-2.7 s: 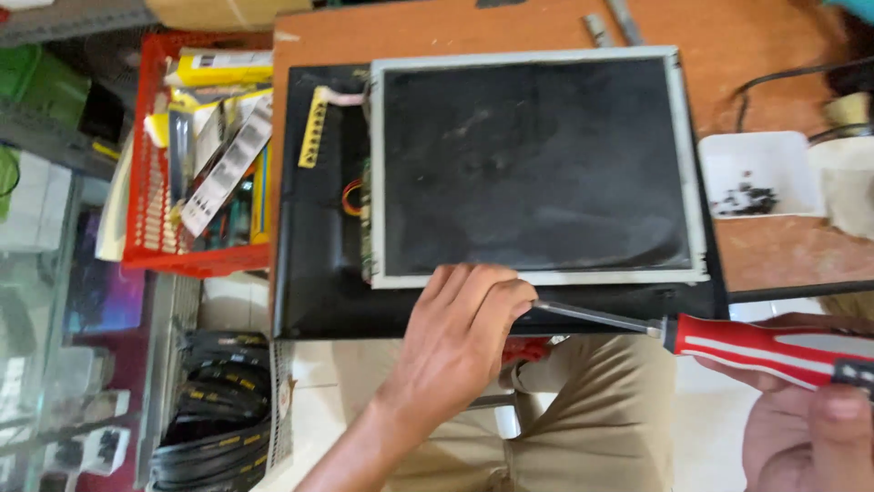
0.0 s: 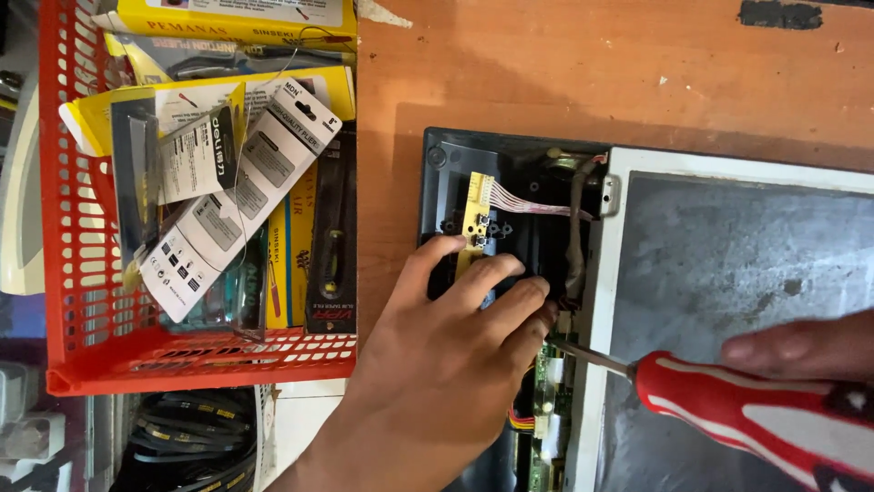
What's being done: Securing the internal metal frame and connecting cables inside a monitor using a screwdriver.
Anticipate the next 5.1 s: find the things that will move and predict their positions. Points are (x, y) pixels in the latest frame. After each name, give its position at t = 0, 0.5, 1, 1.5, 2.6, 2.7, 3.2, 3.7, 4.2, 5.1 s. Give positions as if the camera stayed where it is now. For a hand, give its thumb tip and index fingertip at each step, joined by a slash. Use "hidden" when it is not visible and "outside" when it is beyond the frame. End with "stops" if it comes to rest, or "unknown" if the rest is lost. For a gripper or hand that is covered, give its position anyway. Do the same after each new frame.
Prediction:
stars-and-stripes screwdriver: hidden hidden (732, 376) (744, 352) outside outside outside outside outside outside
small screw: hidden hidden (549, 344) (556, 360) hidden hidden hidden outside hidden hidden
left hand: (511, 340)/(532, 322) (530, 332)/(541, 319) (529, 348)/(543, 324) (532, 352)/(545, 323) (540, 355)/(560, 304) (533, 354)/(560, 309) (548, 353)/(552, 318) (545, 348)/(546, 318) (542, 347)/(545, 321) (538, 341)/(543, 315)

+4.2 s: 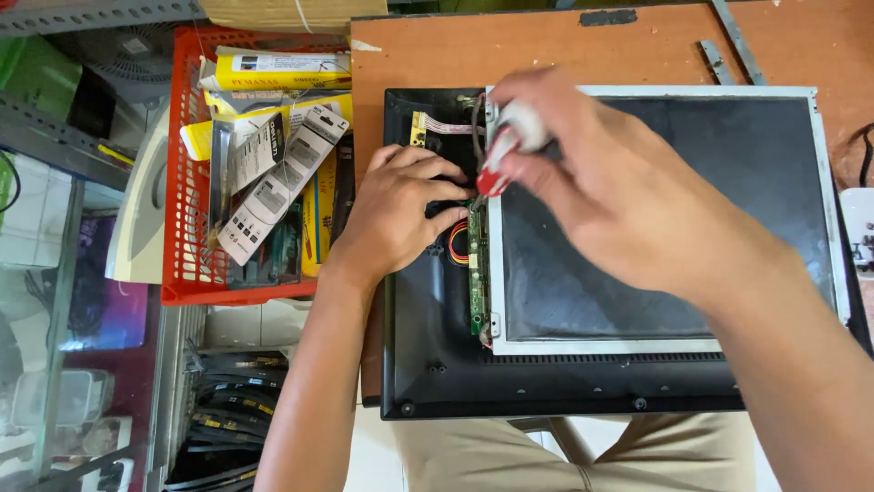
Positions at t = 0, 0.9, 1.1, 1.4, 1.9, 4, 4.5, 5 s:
stars-and-stripes screwdriver: (505, 148) (485, 135) (488, 126) (486, 141) (499, 130) hidden hidden (658, 196)
small screw: hidden hidden (463, 206) (456, 203) (453, 198) hidden hidden (537, 236)
right hand: (513, 166)/(498, 104) (479, 170)/(473, 80) (468, 129)/(490, 74) (487, 132)/(482, 105) (492, 127)/(523, 92) unknown

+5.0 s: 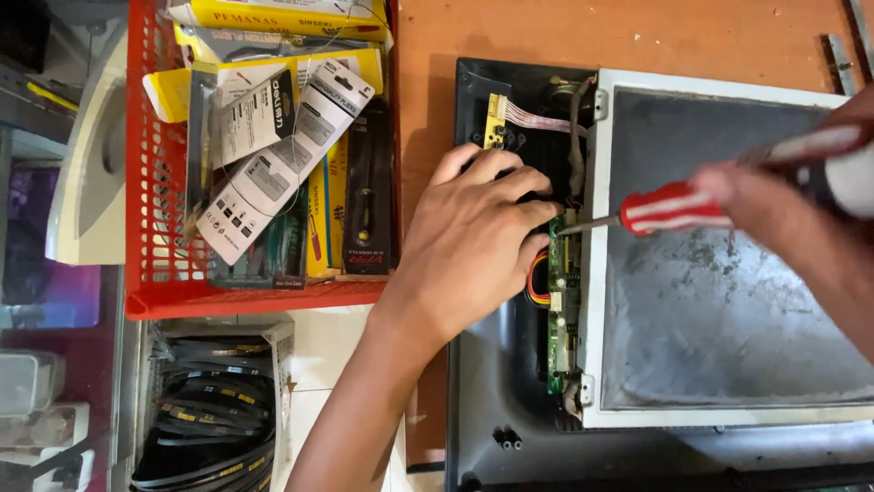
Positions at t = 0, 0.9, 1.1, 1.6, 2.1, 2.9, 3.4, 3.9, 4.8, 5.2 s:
stars-and-stripes screwdriver: (703, 202) outside outside outside outside outside outside outside outside outside
left hand: (545, 234)/(554, 218) (546, 207)/(538, 192) (490, 205)/(491, 186) outside outside outside outside outside outside outside
right hand: (676, 191)/(675, 210) (860, 224)/(838, 231) unknown

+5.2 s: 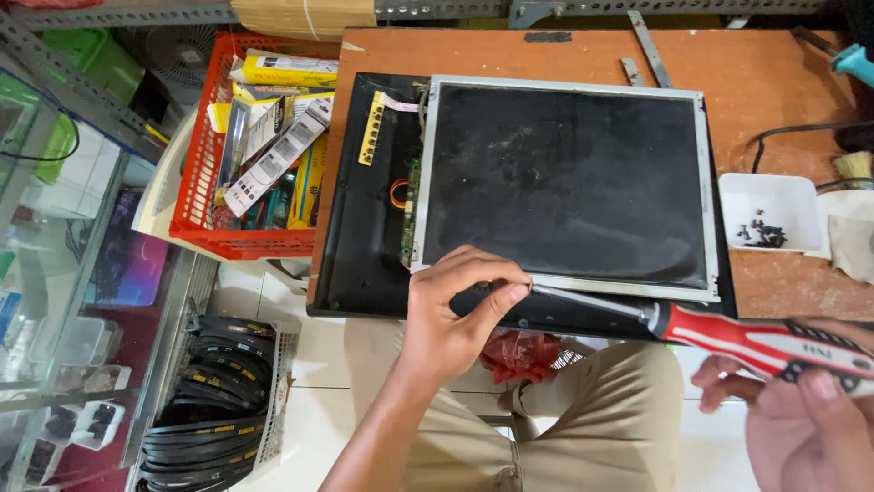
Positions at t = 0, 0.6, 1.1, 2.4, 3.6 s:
stars-and-stripes screwdriver: (710, 333) (575, 251) (577, 220) (626, 239) (654, 245)
yellow button circuit board: (371, 128) (371, 128) (380, 109) (369, 130) (365, 129)
small screw: (530, 287) (458, 249) (484, 213) (529, 239) (550, 258)
left hand: (524, 286)/(526, 284) (395, 249)/(416, 227) (383, 148)/(370, 132) (374, 153)/(377, 128) (358, 168)/(375, 89)
right hand: (814, 378)/(780, 331) (639, 249)/(605, 249) (633, 219)/(607, 221) (672, 238)/(650, 240) (681, 294)/(672, 252)

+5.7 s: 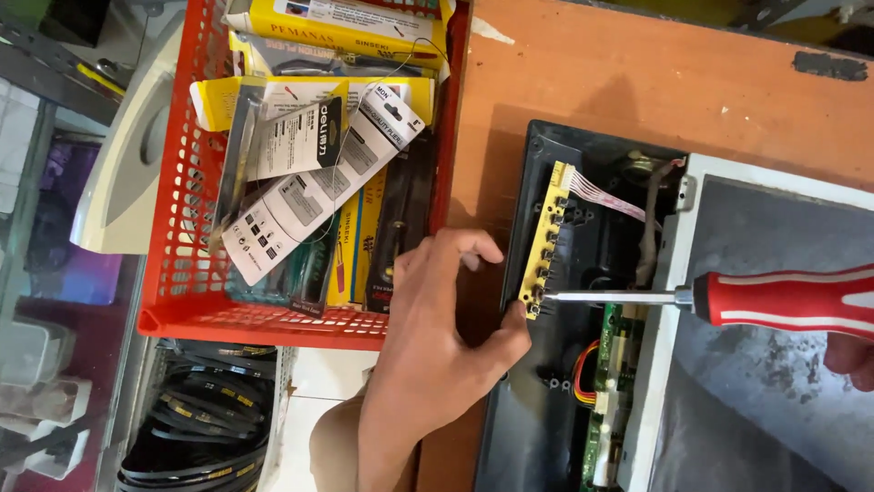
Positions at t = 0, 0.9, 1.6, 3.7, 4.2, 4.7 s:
stars-and-stripes screwdriver: hidden (718, 271) (736, 375) (743, 324) (725, 282) (712, 254)
yellow button circuit board: (546, 241) (541, 237) (552, 220) stops
small screw: hidden (524, 291) (516, 338) (514, 302) (519, 292) (522, 284)
left hand: (515, 320)/(498, 270) (518, 325)/(500, 256) (487, 340)/(533, 197) (524, 193)/(553, 174) (534, 194)/(547, 173) (509, 237)/(561, 169)

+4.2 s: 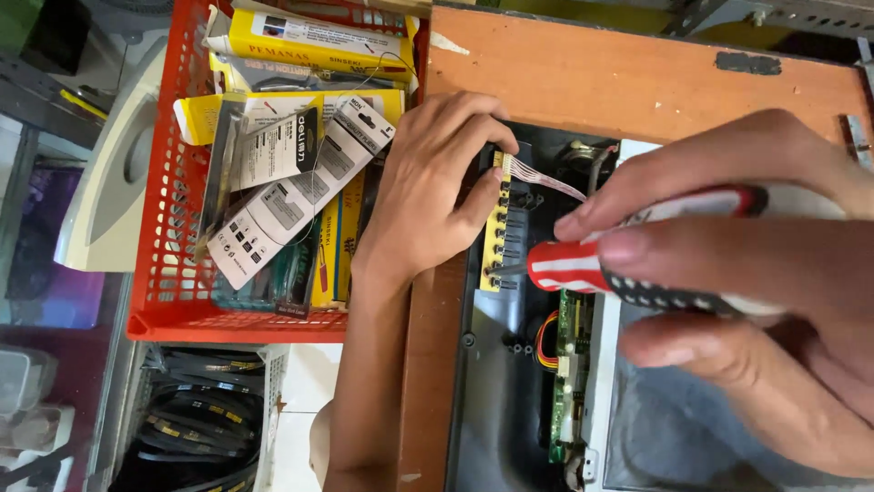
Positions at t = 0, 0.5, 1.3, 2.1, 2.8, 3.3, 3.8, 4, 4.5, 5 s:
stars-and-stripes screwdriver: (666, 244) (659, 225) (593, 171) hidden hidden hidden hidden outside outside outside
small screw: (492, 272) (497, 268) hidden hidden (515, 272) hidden hidden hidden hidden hidden
left hand: (496, 173)/(506, 155) (474, 209)/(515, 147) (531, 264)/(528, 224) (531, 254)/(535, 238) (473, 238)/(539, 213) (428, 368)/(453, 356) outside outside outside outside

